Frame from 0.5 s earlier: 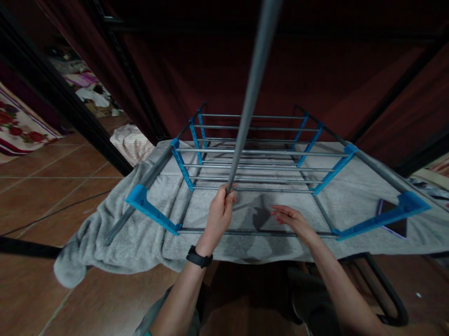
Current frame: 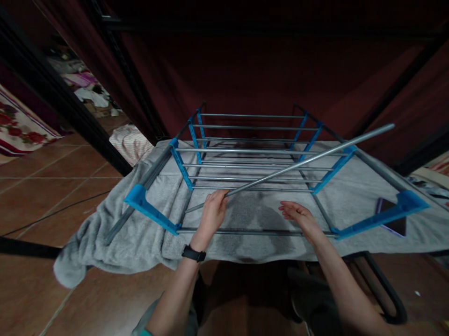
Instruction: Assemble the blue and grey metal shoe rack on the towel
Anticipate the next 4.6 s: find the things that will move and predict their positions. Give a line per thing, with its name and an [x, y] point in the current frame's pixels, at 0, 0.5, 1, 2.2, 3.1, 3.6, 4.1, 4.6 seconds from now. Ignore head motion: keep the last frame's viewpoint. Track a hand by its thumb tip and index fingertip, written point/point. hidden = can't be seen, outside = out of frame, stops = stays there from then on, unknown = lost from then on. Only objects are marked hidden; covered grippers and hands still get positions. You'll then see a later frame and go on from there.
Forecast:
grey metal rod: [281, 172] [267, 191] [259, 202] [257, 203] [259, 204] [260, 203] [262, 201] [258, 200]
left hand: [226, 199]/[231, 194] [224, 204]/[230, 200] [222, 208]/[230, 205] [197, 206]/[195, 204] [196, 207]/[198, 206] [199, 206]/[199, 204] [198, 198]/[198, 191] [191, 193]/[186, 189]
right hand: [285, 208]/[281, 204] [292, 205]/[289, 201] [308, 200]/[302, 192] [318, 198]/[317, 199] [319, 201]/[319, 202] [317, 202]/[317, 203] stops

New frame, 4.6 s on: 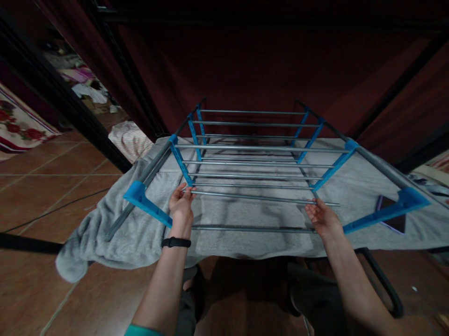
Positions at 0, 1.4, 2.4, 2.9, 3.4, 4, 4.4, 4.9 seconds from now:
grey metal rod: [258, 197] [254, 200] [238, 236] [263, 251] [257, 252] [273, 280] [271, 290] [261, 294]
left hand: [191, 190]/[186, 186] [182, 190]/[180, 188] [143, 250]/[137, 244] [172, 250]/[169, 249] [171, 250]/[168, 248] [175, 265]/[169, 266] [174, 271]/[168, 271] [149, 300]/[138, 301]
right hand: [315, 201]/[317, 201] [323, 208]/[330, 205] [314, 220]/[319, 219] [347, 252]/[360, 245] [349, 246]/[356, 243] [364, 284]/[380, 281] [371, 302]/[388, 302] [353, 288]/[361, 285]

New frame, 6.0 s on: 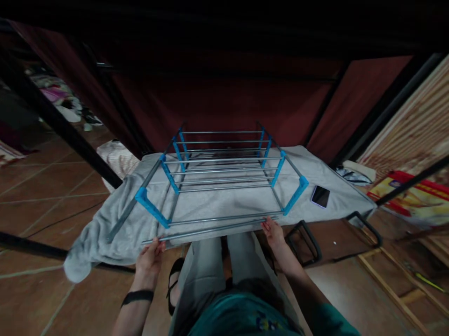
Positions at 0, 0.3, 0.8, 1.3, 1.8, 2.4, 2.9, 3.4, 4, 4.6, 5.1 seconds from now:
grey metal rod: [214, 230] [220, 228] [226, 225] [227, 223] [224, 222] [228, 217] [228, 214] [230, 216] [230, 211] [224, 214] [226, 213]
left hand: [160, 242]/[155, 244] [165, 241]/[161, 240] [172, 243]/[170, 240] [174, 243]/[173, 241] [175, 240]/[173, 238] [165, 225]/[163, 225] [169, 221]/[164, 223] [164, 223]/[160, 225] [167, 216]/[162, 214] [170, 213]/[165, 215] [171, 215]/[166, 218]
right hand: [267, 218]/[271, 223] [268, 216]/[272, 220] [274, 209]/[278, 215] [277, 204]/[279, 209] [278, 205]/[280, 208] [280, 208]/[281, 208] [280, 208]/[281, 209] [279, 209]/[281, 210] [280, 207]/[281, 208] [251, 214]/[250, 215] [210, 218]/[199, 212]

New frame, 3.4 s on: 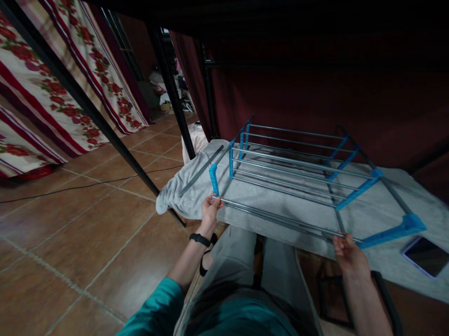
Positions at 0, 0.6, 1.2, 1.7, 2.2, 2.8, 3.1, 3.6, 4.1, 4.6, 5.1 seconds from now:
left hand: [222, 197]/[217, 197] [226, 192]/[222, 189] [229, 191]/[224, 191] [229, 192]/[224, 193] [221, 189]/[217, 184] [221, 189]/[218, 185] [220, 189]/[218, 185] [219, 192]/[219, 187] [219, 198]/[221, 191] stops
right hand: [344, 237]/[347, 239] [345, 235]/[347, 237] [306, 225]/[304, 226] [260, 210]/[251, 200] [263, 209]/[251, 200] [263, 209]/[251, 200] [264, 209]/[251, 200] [263, 209]/[251, 201] [263, 211]/[252, 203] stops

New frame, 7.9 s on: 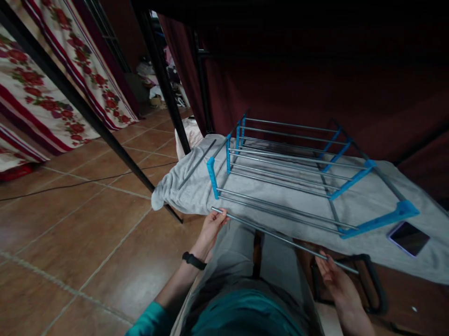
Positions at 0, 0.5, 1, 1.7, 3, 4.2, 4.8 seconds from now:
grey metal rod: [277, 237] [260, 227] [242, 212] [312, 157] [274, 236] [275, 238] [262, 228]
left hand: [227, 212]/[226, 213] [251, 220]/[251, 220] [249, 213]/[249, 213] [261, 214]/[266, 212] [244, 229]/[250, 229] unknown

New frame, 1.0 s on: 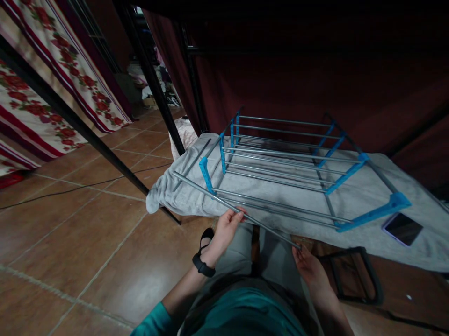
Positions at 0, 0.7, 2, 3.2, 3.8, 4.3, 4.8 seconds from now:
grey metal rod: [239, 211] [304, 154] [271, 234] [273, 235] [258, 226] [257, 217] [263, 212]
left hand: [243, 213]/[244, 213] [255, 214]/[261, 211] [241, 228]/[247, 228] unknown
right hand: [300, 250]/[301, 248] [278, 244]/[276, 239] unknown

